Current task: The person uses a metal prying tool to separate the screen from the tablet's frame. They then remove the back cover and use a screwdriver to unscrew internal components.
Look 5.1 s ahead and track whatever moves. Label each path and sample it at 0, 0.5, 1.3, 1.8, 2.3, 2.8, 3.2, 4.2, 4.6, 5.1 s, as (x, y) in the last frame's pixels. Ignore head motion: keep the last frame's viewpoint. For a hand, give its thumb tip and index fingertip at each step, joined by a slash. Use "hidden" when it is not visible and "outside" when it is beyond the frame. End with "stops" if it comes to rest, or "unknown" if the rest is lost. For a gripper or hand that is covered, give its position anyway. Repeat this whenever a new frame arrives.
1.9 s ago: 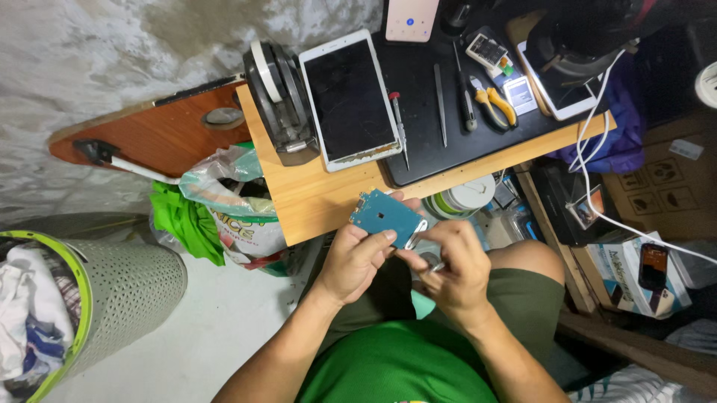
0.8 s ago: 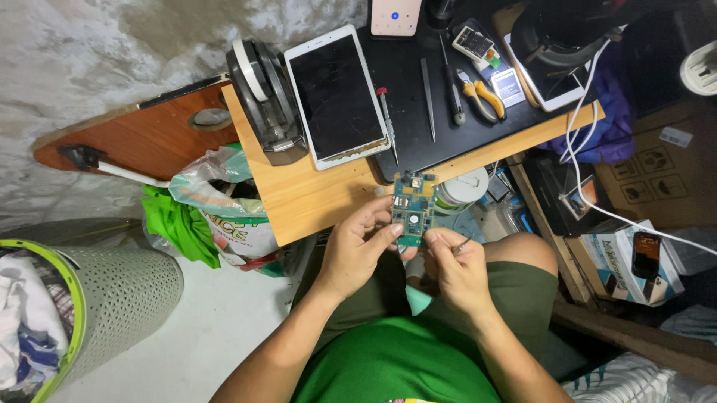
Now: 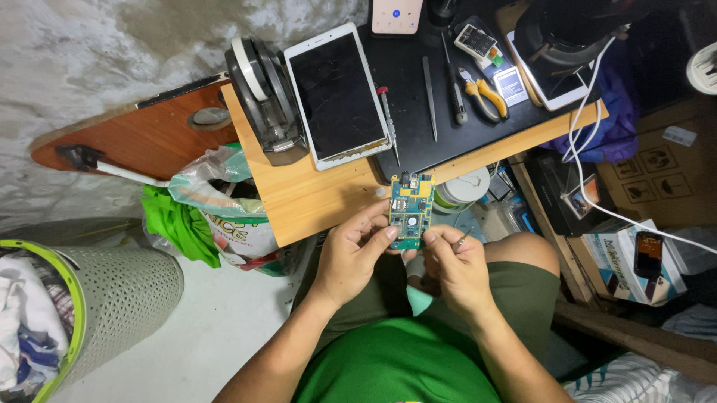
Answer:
thin metal prying tool: (458, 243) (461, 230) (462, 230) (478, 231) (458, 216) (436, 200) (417, 186) (283, 178) (311, 171) (311, 171)
left hand: (393, 229)/(396, 200) (401, 236)/(402, 205) (391, 222)/(391, 194) (383, 219)/(394, 199) (346, 195)/(344, 178) (340, 200)/(340, 186) (337, 188)/(329, 181) (300, 203)/(295, 196) (319, 197)/(315, 192) (329, 186)/(327, 171)
right hand: (430, 233)/(416, 243) (424, 232)/(423, 229) (430, 228)/(418, 224) (463, 238)/(455, 224) (428, 211)/(431, 211) (413, 214)/(421, 207) (427, 205)/(423, 197) (334, 197)/(318, 177) (379, 133)/(385, 122) (349, 79)/(374, 81)

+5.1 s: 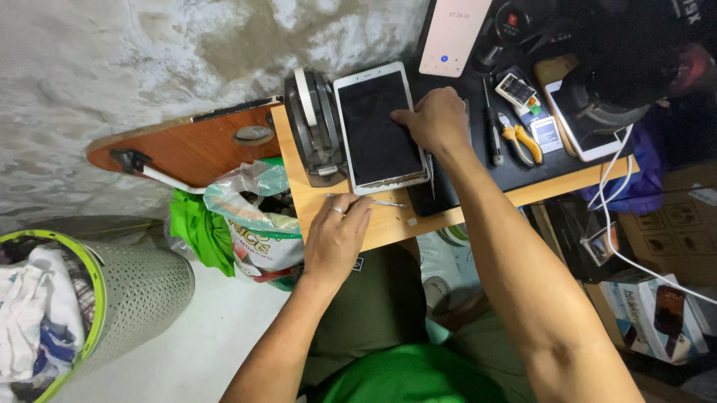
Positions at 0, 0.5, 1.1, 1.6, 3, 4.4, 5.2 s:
thin metal prying tool: (379, 203) (379, 203) (409, 199) (405, 169) (387, 184) stops
white tablet with cracked screen: (380, 128) (382, 112) (495, 234) (478, 258) (408, 300) (419, 301) (426, 309)
left hand: (369, 213)/(369, 199) (370, 214)/(371, 198) (382, 203)/(385, 191) (384, 180)/(383, 176) (440, 318)/(411, 232) (449, 340)/(458, 269) (456, 354)/(468, 284)
right hand: (395, 116)/(417, 121) (389, 95)/(412, 99) (531, 228)/(540, 223) (512, 259)/(520, 254) (449, 284)/(442, 255) (477, 302)/(457, 271) (474, 272)/(458, 255)

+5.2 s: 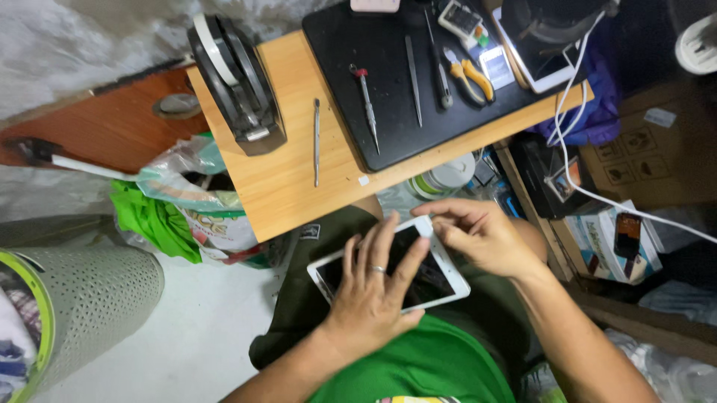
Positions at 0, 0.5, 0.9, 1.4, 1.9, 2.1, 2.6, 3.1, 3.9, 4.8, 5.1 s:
white tablet with cracked screen: (389, 272) (386, 284) (382, 297) (381, 295) (392, 253) (376, 235) (357, 256) (365, 268) (370, 275) (373, 280) (372, 281)
left hand: (424, 313)/(423, 241) (346, 251)/(320, 229) (315, 243)/(318, 248) (314, 240)/(324, 248) (338, 192)/(327, 178) (335, 218)/(295, 185) (345, 236)/(282, 206) (363, 242)/(302, 202) (370, 250)/(310, 206) (376, 255)/(318, 207) (375, 255)/(316, 205)
right hand: (435, 227)/(418, 211) (466, 260)/(457, 249) (460, 279)/(445, 271) (461, 283)/(437, 275) (476, 268)/(457, 252) (456, 275)/(442, 257) (428, 310)/(416, 285) (420, 305)/(408, 285) (420, 291)/(413, 279) (422, 260)/(413, 248) (420, 246)/(413, 234)

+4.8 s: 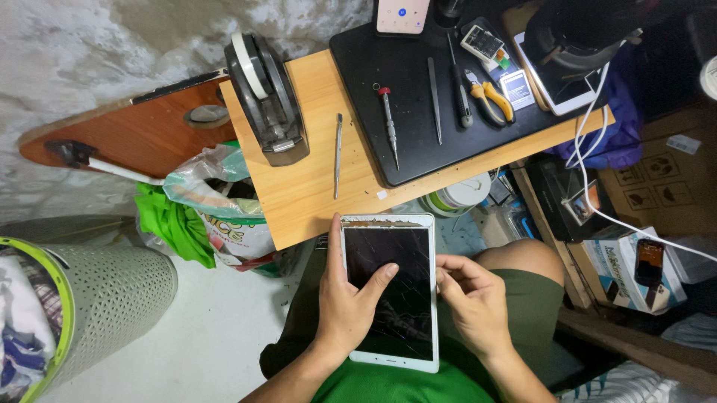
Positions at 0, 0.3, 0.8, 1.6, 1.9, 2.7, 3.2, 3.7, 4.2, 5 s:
thin metal prying tool: (337, 157) (337, 157) (337, 157) (337, 157) (337, 157) (488, 168) (480, 257) (455, 258) (471, 254) (480, 251)
white tablet with cracked screen: (389, 292) (388, 292) (389, 292) (392, 290) (387, 287) (372, 276) (379, 274) (377, 271) (380, 273) (387, 278)
left hand: (394, 268)/(337, 216) (393, 267)/(336, 214) (393, 267)/(335, 214) (395, 266)/(341, 213) (388, 260)/(337, 213) (371, 253)/(318, 214) (379, 255)/(318, 212) (382, 258)/(318, 215) (382, 256)/(320, 214) (391, 260)/(332, 213)
right hand: (438, 274)/(429, 261) (437, 260)/(430, 248) (438, 229)/(434, 205) (442, 228)/(437, 207) (398, 182)/(395, 168) (465, 173)/(469, 165) (452, 242)/(464, 242) (430, 240)/(449, 243) (445, 234)/(458, 235) (451, 234)/(465, 239)

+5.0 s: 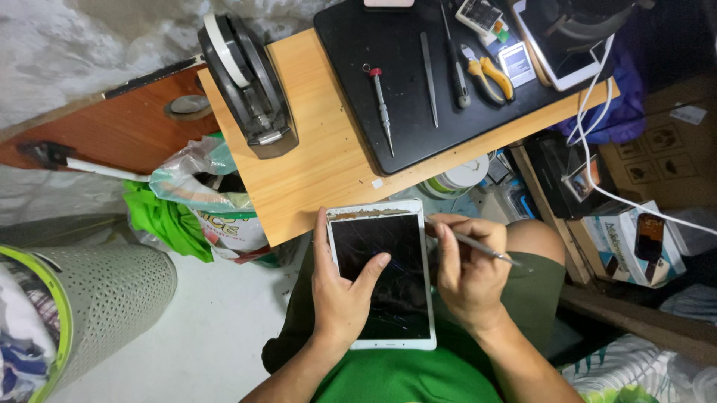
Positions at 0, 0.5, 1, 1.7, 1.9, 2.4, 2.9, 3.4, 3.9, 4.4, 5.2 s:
thin metal prying tool: (476, 245) (464, 235) (469, 231) (491, 227) (508, 251) (567, 259) (557, 247) (559, 246) (513, 230) (510, 225) (501, 234)
white tablet with cracked screen: (381, 275) (376, 276) (373, 270) (403, 259) (426, 264) (454, 261) (451, 266) (458, 266) (445, 280) (439, 283) (428, 281)
left hand: (384, 257)/(321, 211) (379, 256)/(317, 212) (376, 249)/(314, 206) (406, 234)/(346, 187) (434, 242)/(378, 187) (462, 242)/(407, 184) (458, 246)/(403, 187) (441, 252)/(388, 202) (440, 235)/(435, 177) (443, 238)/(440, 206) (434, 236)/(432, 207)
right hand: (446, 228)/(461, 232) (437, 223)/(449, 224) (438, 217)/(450, 221) (464, 221)/(475, 221) (489, 234)/(503, 236) (530, 240)/(543, 244) (532, 237)/(535, 237) (523, 234)/(526, 231) (485, 225)/(486, 222) (472, 229)/(479, 228) (463, 237)/(476, 224)

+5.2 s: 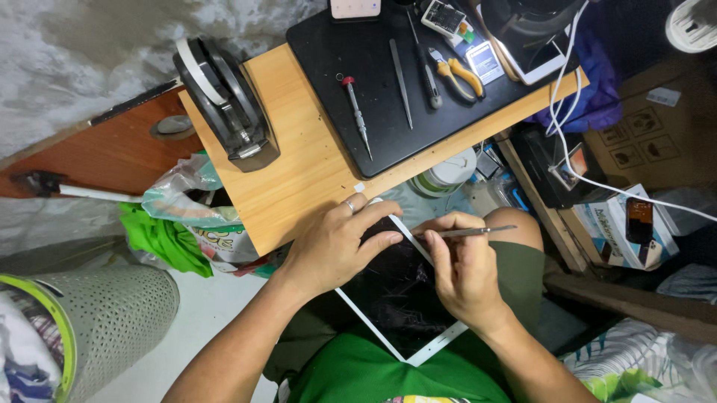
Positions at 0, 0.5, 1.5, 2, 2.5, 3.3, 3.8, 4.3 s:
thin metal prying tool: (465, 232) (456, 238) (466, 224) (464, 252) (474, 257) (444, 200) (402, 194) (387, 179)
white tablet with cracked screen: (395, 283) (391, 282) (390, 285) (389, 283) (385, 284) (378, 285) (382, 301) (375, 293)
left hand: (399, 238)/(396, 210) (393, 240)/(391, 211) (384, 241)/(380, 213) (382, 238)/(380, 211) (376, 239)/(374, 213) (328, 256)/(316, 234) (354, 279)/(332, 276) (378, 260)/(369, 234)
right hand: (430, 238)/(441, 224) (430, 240)/(434, 230) (436, 239)/(441, 230) (438, 249)/(446, 241) (442, 262)/(449, 255) (424, 214)/(423, 201) (392, 216)/(387, 205) (382, 204)/(375, 193)

